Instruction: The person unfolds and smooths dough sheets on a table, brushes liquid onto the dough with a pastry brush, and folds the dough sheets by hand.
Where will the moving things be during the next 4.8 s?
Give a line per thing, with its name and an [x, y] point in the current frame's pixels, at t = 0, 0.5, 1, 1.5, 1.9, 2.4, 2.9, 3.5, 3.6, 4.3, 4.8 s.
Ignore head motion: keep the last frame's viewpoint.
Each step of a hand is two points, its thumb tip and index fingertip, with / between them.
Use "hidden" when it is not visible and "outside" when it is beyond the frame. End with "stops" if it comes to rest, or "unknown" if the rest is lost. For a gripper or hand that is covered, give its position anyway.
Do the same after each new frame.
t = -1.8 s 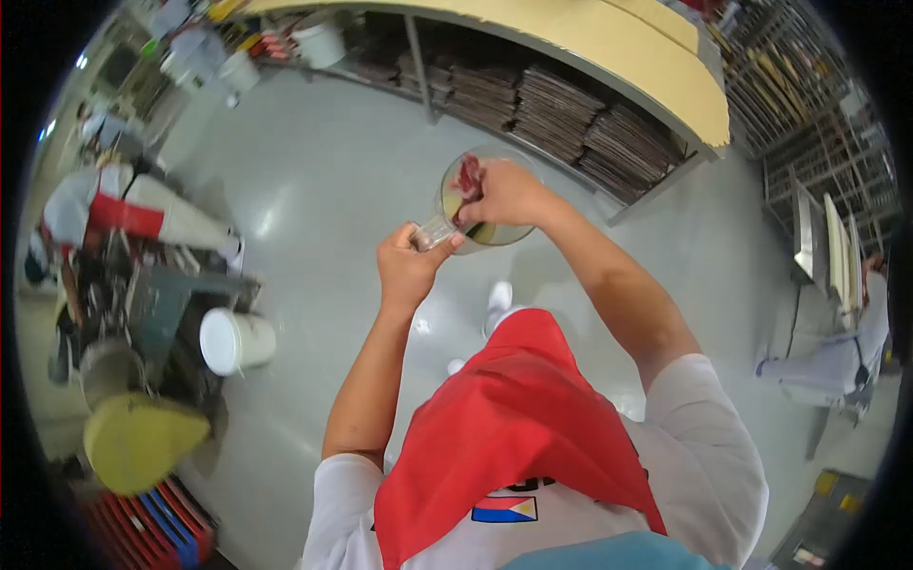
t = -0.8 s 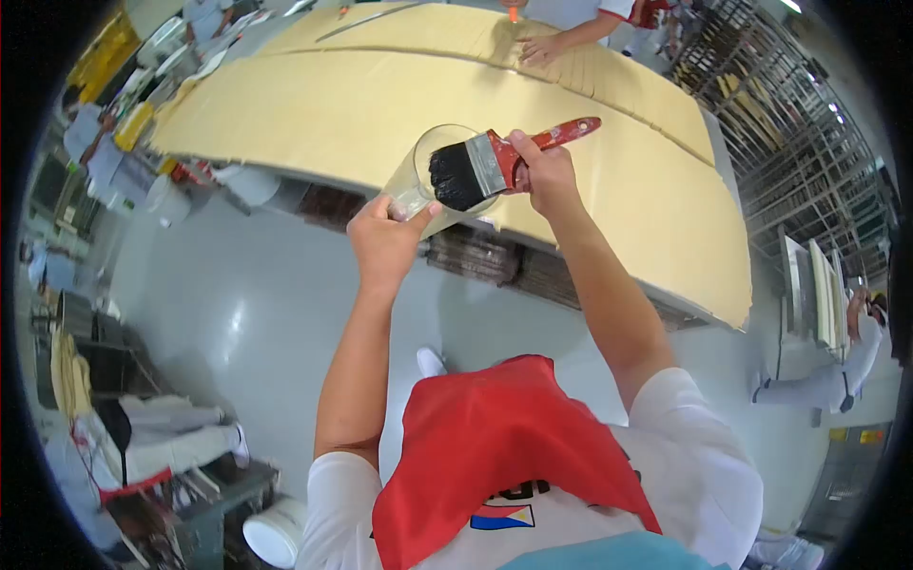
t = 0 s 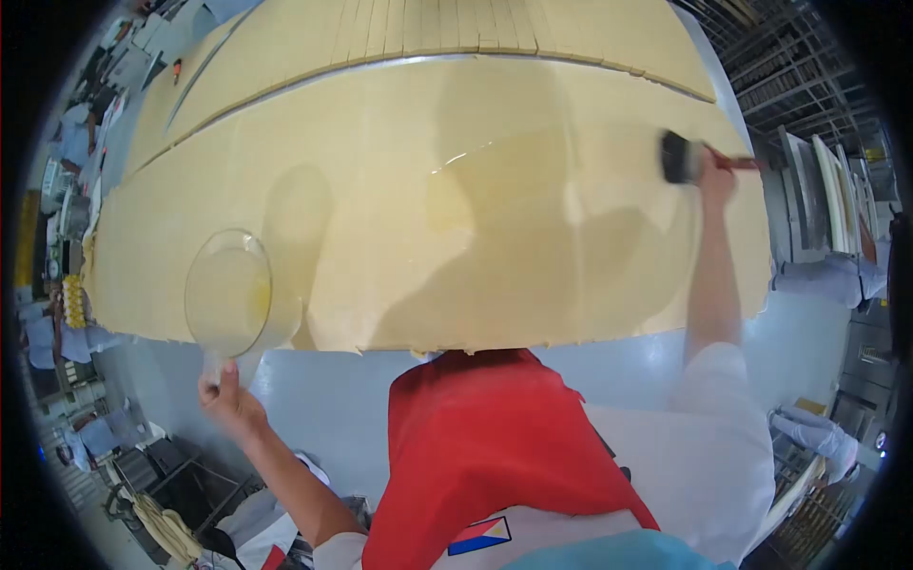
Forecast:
clear plastic measuring jug: [231, 295] [225, 258] [220, 295] [252, 275] [320, 274] [312, 283] [266, 295] [284, 309] [292, 308] [329, 328] [319, 301]
red-handled brush with black bristles: [699, 161] [410, 142] [703, 256] [697, 307] [638, 298] [639, 240] [632, 159] [622, 90] [571, 89] [725, 134] [763, 206]
left hand: [227, 362]/[218, 368] [197, 328]/[189, 325] [199, 360]/[190, 357] [219, 350]/[212, 349] [265, 369]/[265, 364] [266, 374]/[264, 366] [239, 386]/[244, 381] [263, 415]/[253, 391] [270, 417]/[261, 394] [319, 446]/[315, 429] [293, 408]/[302, 402]
right hand: [700, 148]/[706, 160] [418, 138]/[419, 142] [693, 245]/[697, 248] [698, 301]/[703, 289] [654, 299]/[657, 281] [657, 250]/[657, 238] [634, 159]/[634, 158] [623, 90]/[623, 98] [584, 97]/[585, 91] [724, 132]/[724, 128] [758, 195]/[758, 192]

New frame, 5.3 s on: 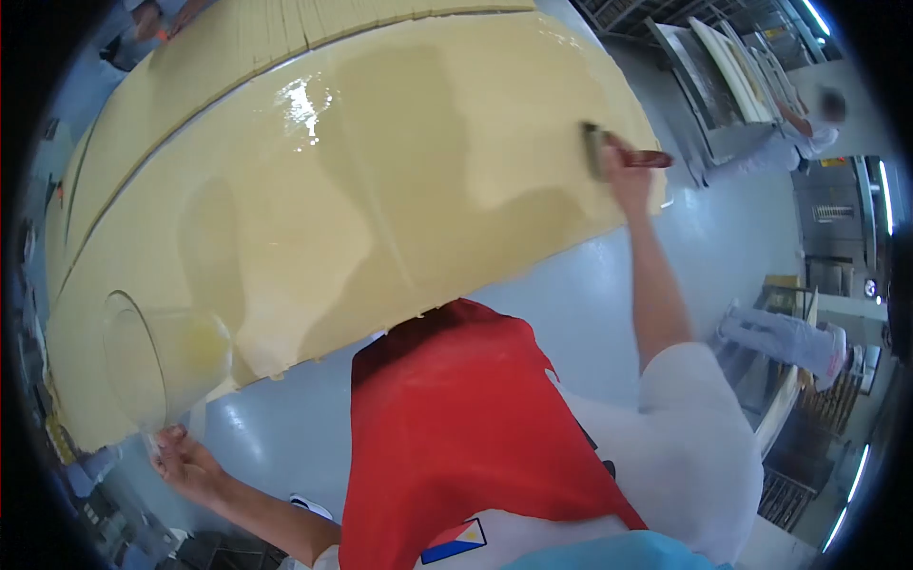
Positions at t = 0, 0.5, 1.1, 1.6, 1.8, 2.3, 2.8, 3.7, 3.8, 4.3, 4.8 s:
clear plastic measuring jug: [163, 361] [157, 337] [159, 326] [162, 333] [159, 334] [136, 410] [127, 454] [110, 440] [111, 441] [106, 442] [115, 446]
red-handled brush with black bristles: [615, 154] [550, 236] [558, 192] [583, 23] [614, 75] [630, 155] [273, 88] [206, 285] [340, 236] [249, 367] [461, 269]
left hand: [156, 437]/[163, 434] [148, 416]/[146, 406] [145, 414]/[149, 405] [151, 438]/[156, 429] [150, 434]/[156, 424] [150, 483]/[143, 474] [142, 515]/[139, 510] [122, 490]/[123, 488] [124, 490]/[125, 488] [116, 489]/[117, 487] [120, 495]/[122, 492]
right hand: [618, 151]/[625, 146] [554, 239]/[556, 219] [565, 192]/[564, 173] [585, 16]/[590, 16] [616, 65]/[617, 72] [624, 137]/[625, 150] [257, 85]/[276, 89] [203, 287]/[210, 271] [320, 235]/[338, 224] [246, 372]/[250, 355] [450, 264]/[475, 267]

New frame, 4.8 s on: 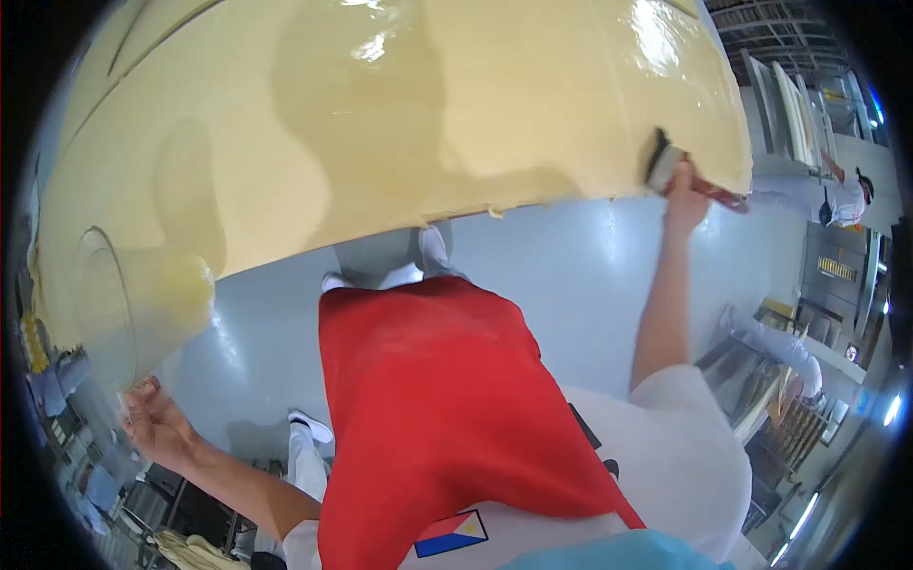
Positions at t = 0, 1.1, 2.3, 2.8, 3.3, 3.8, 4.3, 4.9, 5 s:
clear plastic measuring jug: [140, 305] [78, 333] [56, 307] [65, 339] [63, 332] [59, 310] [77, 274] [70, 279] [65, 278]
red-handled brush with black bristles: [680, 172] [74, 283] [100, 137] [270, 66] [373, 118] [170, 268] [241, 218] outside outside
left hand: [131, 399]/[134, 392] [94, 366]/[97, 384] [60, 363]/[59, 365] [70, 387]/[70, 390] [68, 381]/[66, 380] [61, 364]/[58, 360] [66, 347]/[62, 342] [58, 355]/[53, 351] [50, 348]/[46, 340]
right hand: [682, 165]/[683, 175] [63, 276]/[69, 272] [102, 137]/[112, 127] [256, 70]/[278, 66] [356, 101]/[380, 109] [173, 285]/[178, 272] [265, 212]/[263, 202] outside outside

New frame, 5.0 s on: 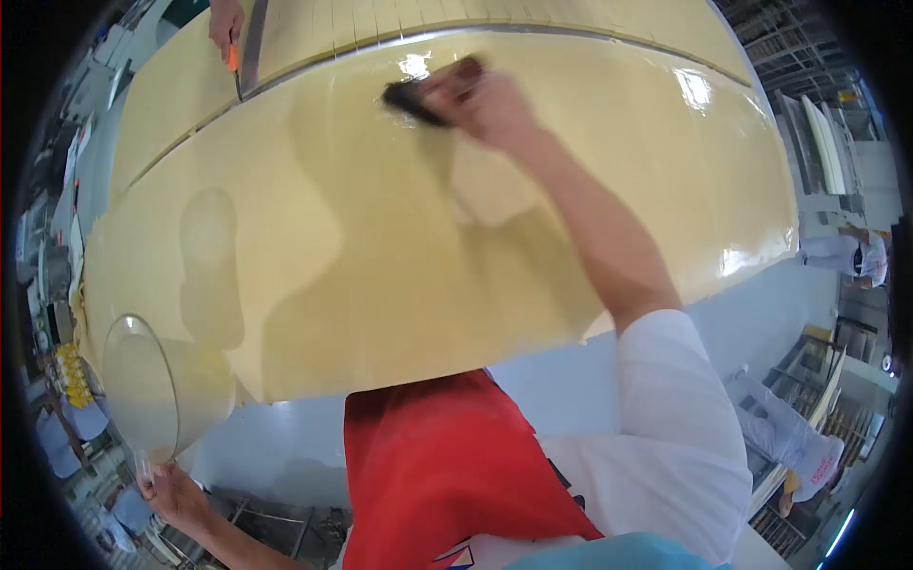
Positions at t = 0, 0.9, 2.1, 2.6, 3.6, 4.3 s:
clear plastic measuring jug: [161, 388] [147, 403] [125, 458] [97, 395] stops
red-handled brush with black bristles: [431, 93] [244, 191] [122, 436] [113, 317] [194, 263] [213, 370]
left hand: [154, 466]/[144, 454] [146, 479]/[138, 465] [142, 469]/[138, 479] [107, 428]/[106, 432] [100, 441]/[100, 443] [96, 434]/[95, 434]
right hand: [448, 89]/[452, 79] [266, 182]/[269, 185] [121, 442]/[125, 432] [108, 309]/[111, 303] [187, 264]/[198, 257] [204, 365]/[218, 363]

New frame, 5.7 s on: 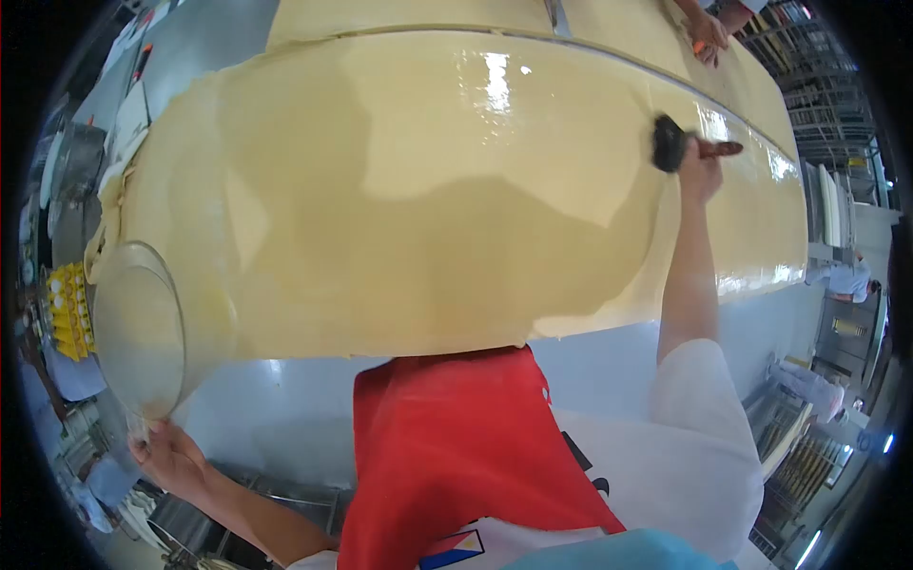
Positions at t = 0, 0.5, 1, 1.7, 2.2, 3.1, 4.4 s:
clear plastic measuring jug: [157, 328] [156, 338] [248, 313] [393, 254] [301, 334] [220, 464] [106, 355]
red-handled brush with black bristles: [688, 147] [339, 75] [652, 92] [680, 96] [773, 274] [267, 409] [462, 82]
left hand: [150, 424]/[135, 412] [157, 422]/[147, 421] [242, 432]/[230, 429] [380, 471]/[377, 457] [287, 475]/[300, 467] [241, 496]/[238, 504] [109, 401]/[107, 408]
right hand: [681, 132]/[688, 136] [340, 76]/[362, 80] [661, 81]/[657, 87] [687, 102]/[672, 100] [772, 264]/[773, 273] [265, 417]/[258, 396] [451, 57]/[463, 70]

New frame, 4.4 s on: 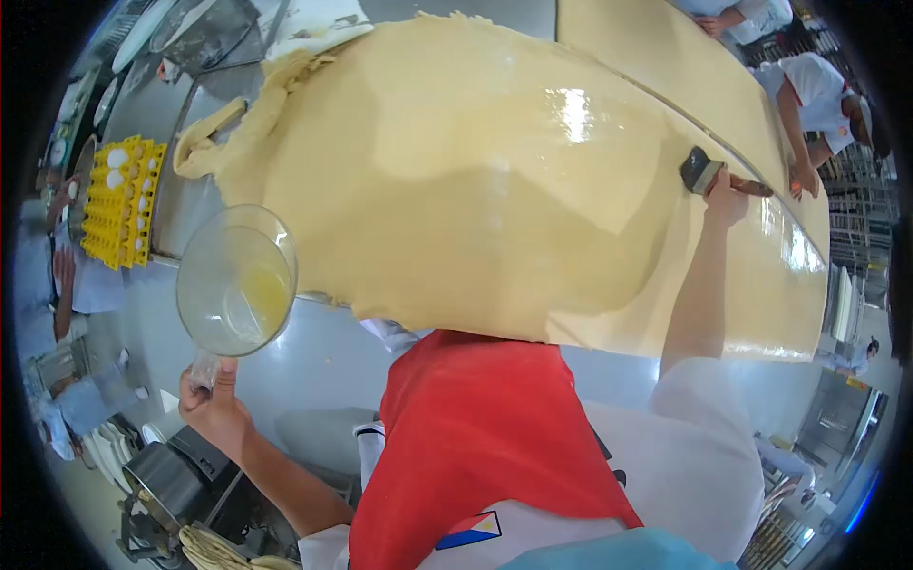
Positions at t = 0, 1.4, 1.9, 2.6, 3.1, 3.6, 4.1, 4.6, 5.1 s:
clear plastic measuring jug: [238, 281] [145, 306] [143, 278] [131, 311] [142, 329] [150, 350] [155, 343] [146, 320] [141, 327]
red-handled brush with black bristles: [716, 178] [640, 308] [543, 317] [437, 161] [318, 230] [294, 235] [431, 27] [405, 23] [711, 232]
left hand: [224, 357]/[212, 366] [133, 368]/[130, 368] [125, 340]/[122, 340] [127, 372]/[122, 372] [143, 389]/[138, 392] [156, 410]/[153, 415] [151, 402]/[147, 403] [138, 381]/[134, 380] [137, 393]/[129, 387]
right hand: [720, 161]/[717, 170] [642, 288]/[638, 291] [546, 323]/[555, 319] [429, 169]/[444, 167] [324, 219]/[327, 209] [297, 225]/[297, 211] [424, 14]/[444, 16] [403, 13]/[424, 18] [707, 209]/[716, 234]

